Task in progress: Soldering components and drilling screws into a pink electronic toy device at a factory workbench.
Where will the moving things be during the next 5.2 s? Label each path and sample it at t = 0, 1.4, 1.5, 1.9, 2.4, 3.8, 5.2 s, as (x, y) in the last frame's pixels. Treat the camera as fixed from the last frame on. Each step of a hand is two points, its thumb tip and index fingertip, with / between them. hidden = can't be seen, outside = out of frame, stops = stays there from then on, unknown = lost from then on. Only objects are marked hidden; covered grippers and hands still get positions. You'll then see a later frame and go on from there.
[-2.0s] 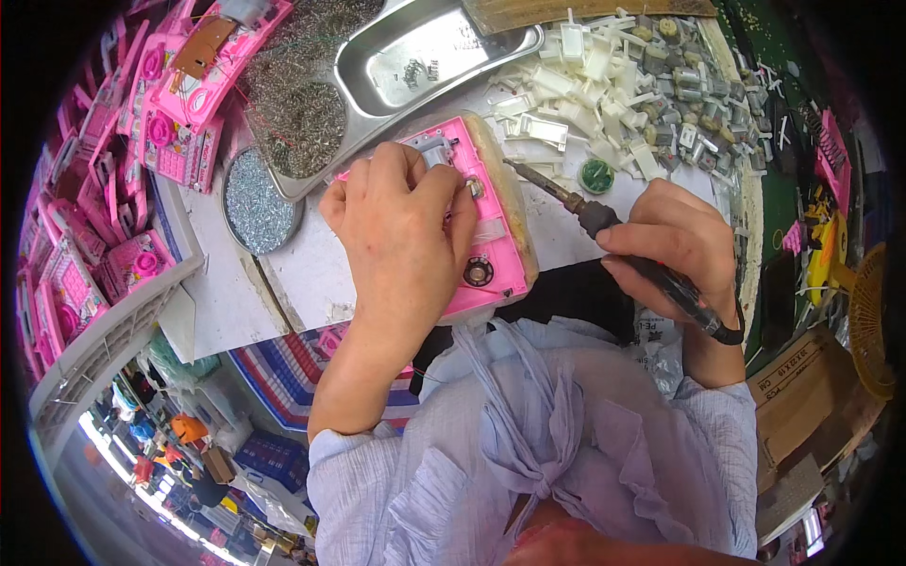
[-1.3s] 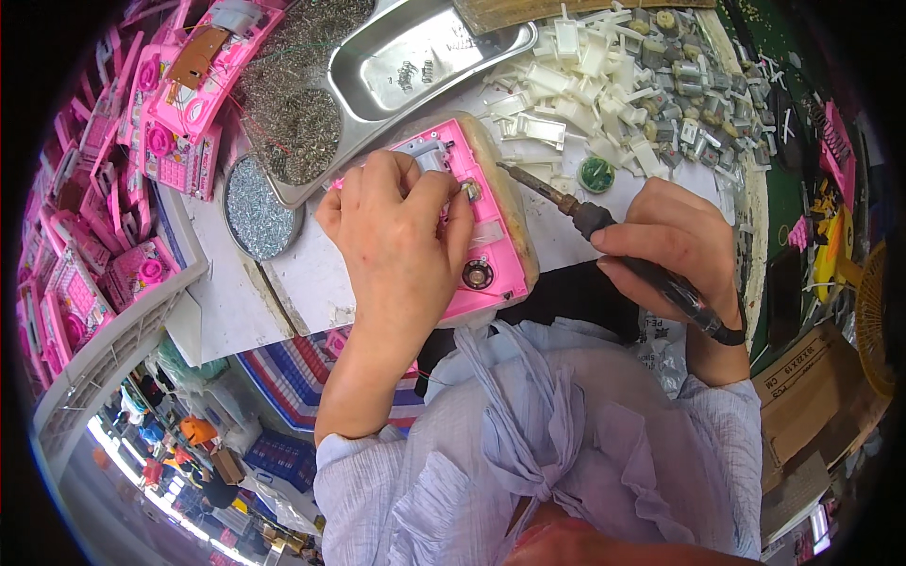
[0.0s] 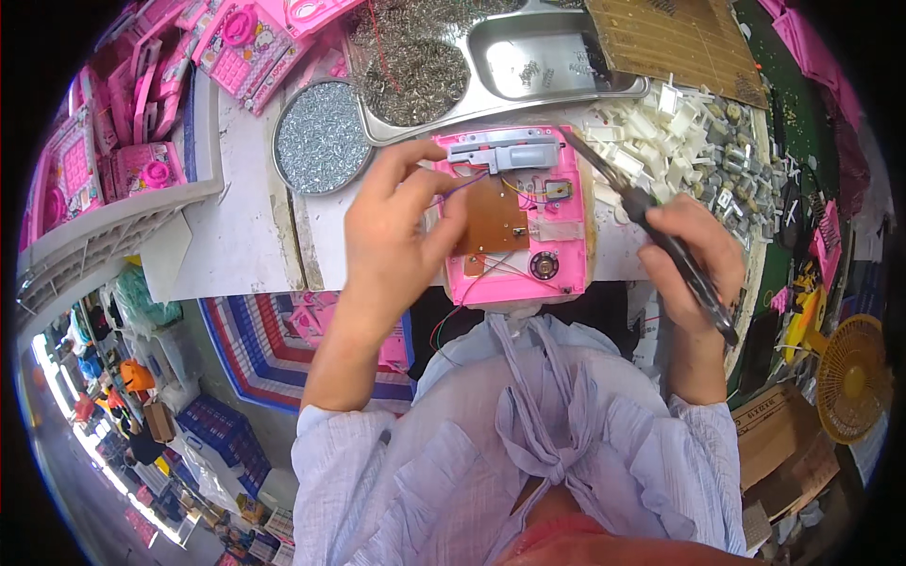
black soldering iron: (655, 226) (617, 254) (616, 254) (608, 250) (611, 252) (609, 243) (702, 214)
left hand: (455, 187)/(450, 180) (497, 182)/(490, 179) (497, 183)/(490, 179) (497, 183)/(490, 180) (497, 184)/(490, 181) (501, 179)/(489, 180) (542, 246)/(557, 222)
right hand: (629, 248)/(643, 210) (597, 259)/(614, 234) (595, 258)/(609, 235) (587, 252)/(597, 233) (595, 261)/(597, 245) (585, 246)/(594, 223) (696, 249)/(713, 202)

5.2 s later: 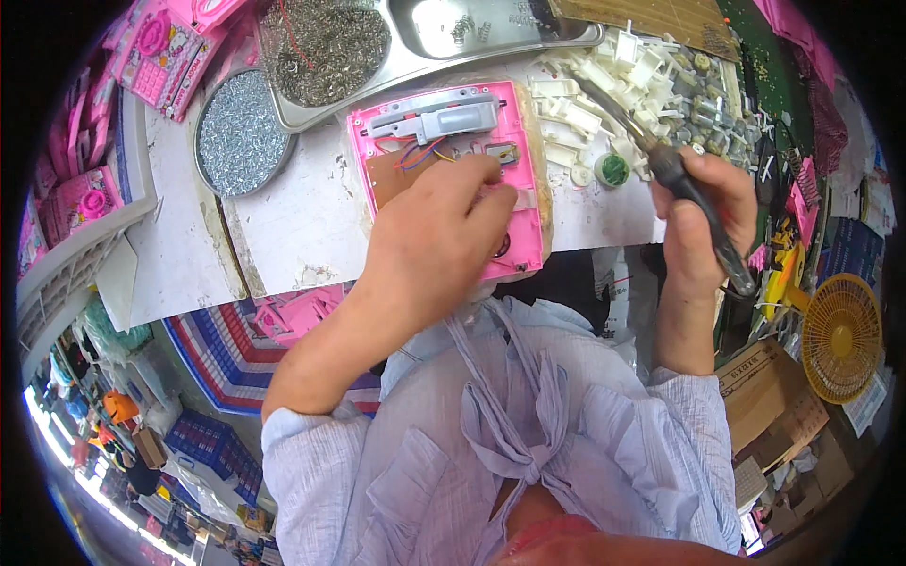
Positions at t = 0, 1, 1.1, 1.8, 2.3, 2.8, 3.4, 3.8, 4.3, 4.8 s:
black soldering iron: (675, 174) (669, 263) (643, 274) (603, 273) (634, 274) (619, 276) (620, 276) (653, 277) (686, 268) (827, 315)
left hand: (491, 220)/(505, 192) (480, 230)/(481, 212) (478, 229)/(479, 215) (477, 229)/(482, 212) (471, 232)/(484, 216) (466, 239)/(482, 220) (467, 244)/(484, 223) (463, 239)/(486, 220) (480, 259)/(496, 237) (447, 256)/(451, 220)
right hand: (671, 214)/(687, 160) (658, 276)/(657, 237) (626, 287)/(627, 261) (584, 277)/(582, 259) (616, 284)/(618, 263) (594, 282)/(598, 265) (585, 279)/(589, 254) (624, 279)/(632, 251) (664, 270)/(669, 240) (835, 307)/(836, 298)

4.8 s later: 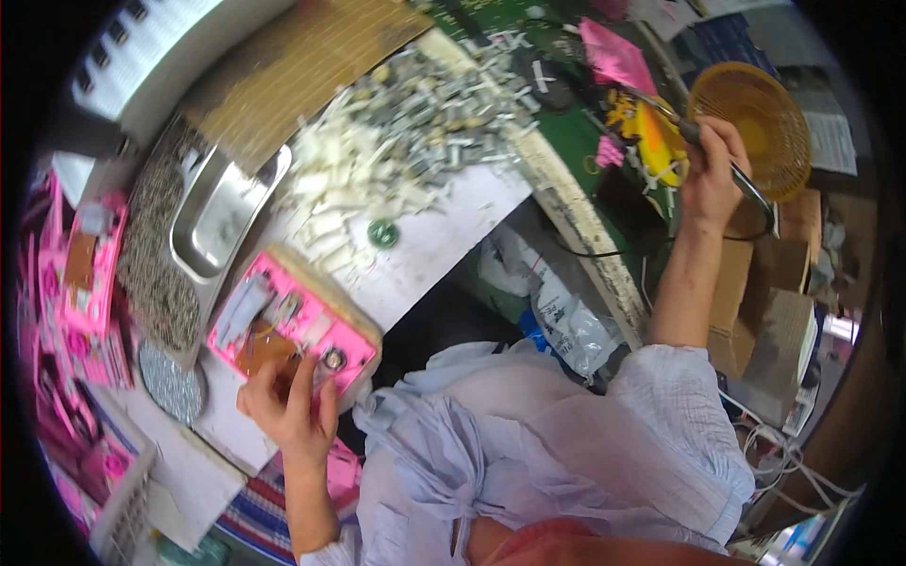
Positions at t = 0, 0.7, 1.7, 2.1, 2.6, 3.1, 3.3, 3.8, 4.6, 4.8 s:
black soldering iron: (704, 141) (588, 73) stops
pink plastic back cover: hidden hidden hidden hidden outside outside outside (245, 352) (296, 330) (296, 334)
left hand: (332, 379)/(311, 357) (298, 372)/(285, 357) (307, 329)/(293, 310) (297, 329)/(288, 314) (295, 319)/(293, 299) (290, 316)/(276, 290) (285, 318)/(273, 302) (156, 385)/(200, 337) (272, 360)/(220, 334) (277, 368)/(225, 346)
right hand: (706, 126)/(700, 116) (468, 203)/(461, 183) (318, 292)/(323, 278) (315, 291)/(327, 270) outside outside outside (290, 295)/(232, 290) (347, 323)/(306, 275) (340, 327)/(297, 291)

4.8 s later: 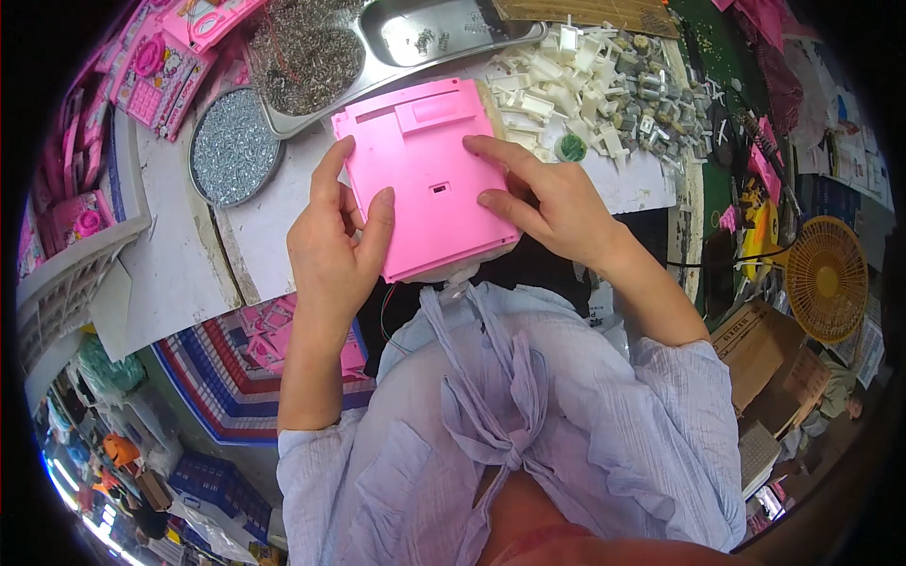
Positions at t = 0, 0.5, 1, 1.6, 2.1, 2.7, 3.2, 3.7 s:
left hand: (387, 197)/(343, 141) (399, 224)/(347, 160) (238, 195)/(220, 191) (219, 156)/(216, 153) (343, 151)/(339, 142) (341, 161)/(336, 153) (471, 163)/(454, 160) (444, 176)/(440, 155)
right hand: (487, 197)/(471, 137) (491, 229)/(472, 146) (483, 194)/(495, 177) (228, 112)/(233, 101) (484, 76)/(499, 76) (462, 73)/(470, 77) (458, 83)/(462, 72) (548, 145)/(538, 128)

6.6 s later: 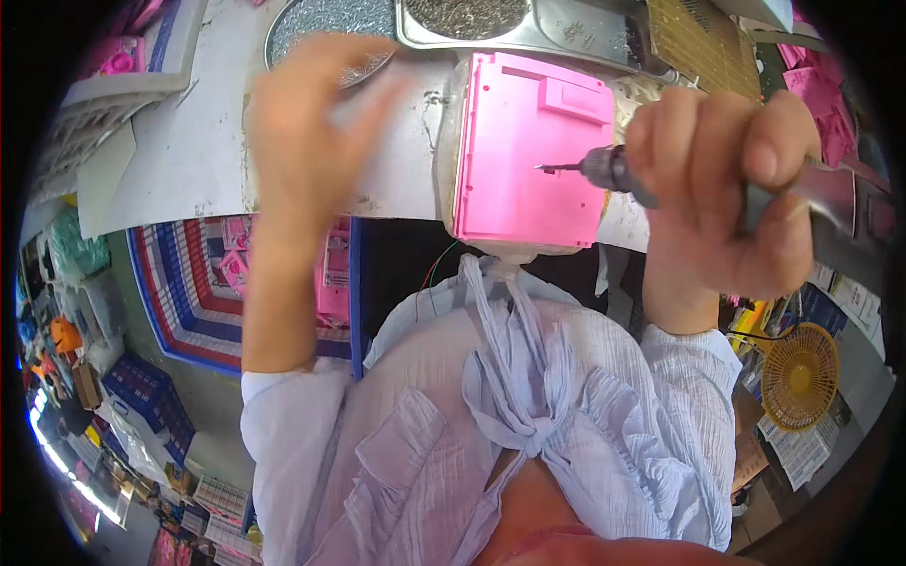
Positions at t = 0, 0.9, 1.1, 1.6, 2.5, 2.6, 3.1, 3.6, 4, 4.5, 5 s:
gray electric screwdriver: (757, 198) (766, 241) (791, 291) (723, 350) (751, 243) (755, 232) (770, 96) (801, 197) (775, 173) outside (646, 11)
left hand: (409, 82)/(392, 58) (434, 87)/(435, 69) (557, 229)/(567, 215) (543, 222)/(544, 210) (539, 220)/(556, 197) (537, 221)/(555, 198) (546, 222)/(547, 210) (525, 181)/(534, 167) (511, 184)/(510, 176) (496, 196)/(464, 213) (499, 201)/(482, 198)
right hand: (801, 247)/(760, 178) (787, 279)/(764, 214) (775, 319)/(761, 261) (642, 348)/(667, 319) (683, 241)/(685, 217) (670, 229)/(677, 202) (678, 69)/(681, 77) (839, 343)/(810, 230) (816, 330)/(757, 212) outside (455, 66)/(519, 46)

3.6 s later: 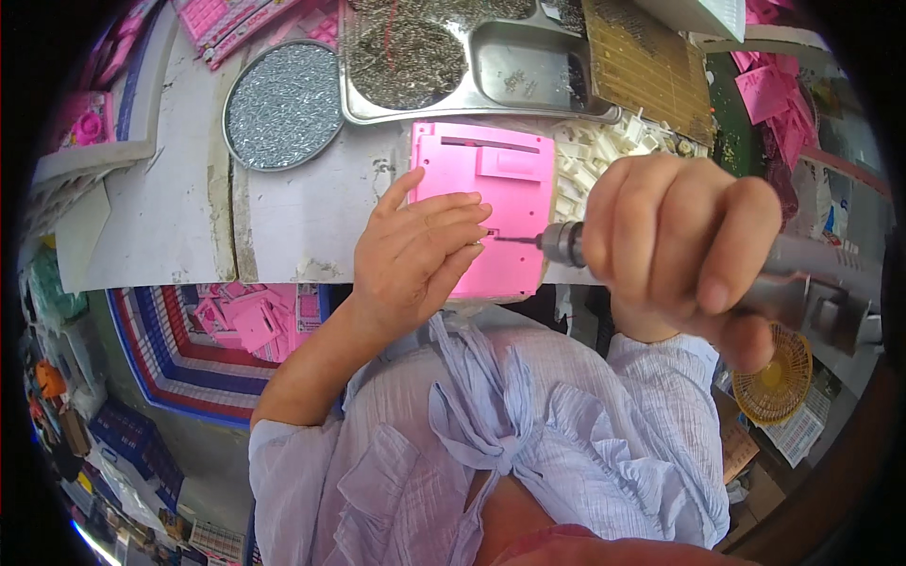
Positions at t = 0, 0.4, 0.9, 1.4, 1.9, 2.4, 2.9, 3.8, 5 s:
gray electric screwdriver: (715, 269) (676, 266) (569, 43) (561, 106) (568, 281) (555, 319) (491, 359) (532, 326) (558, 412)
left hand: (471, 242)/(478, 231) (459, 247)/(455, 242) (446, 256)/(417, 276) (450, 260)/(433, 260) (400, 232)/(415, 219) (417, 247)/(411, 241) (438, 302)/(431, 293) (298, 117)/(286, 128) (438, 292)/(435, 282)
right hand: (752, 396)/(718, 303) (709, 401)/(650, 307) (464, 65)/(460, 76) (385, 186)/(447, 142) (741, 419)/(570, 361) (715, 428)/(559, 376) (483, 409)/(433, 304) (408, 360)/(436, 298) (573, 477)/(525, 360)

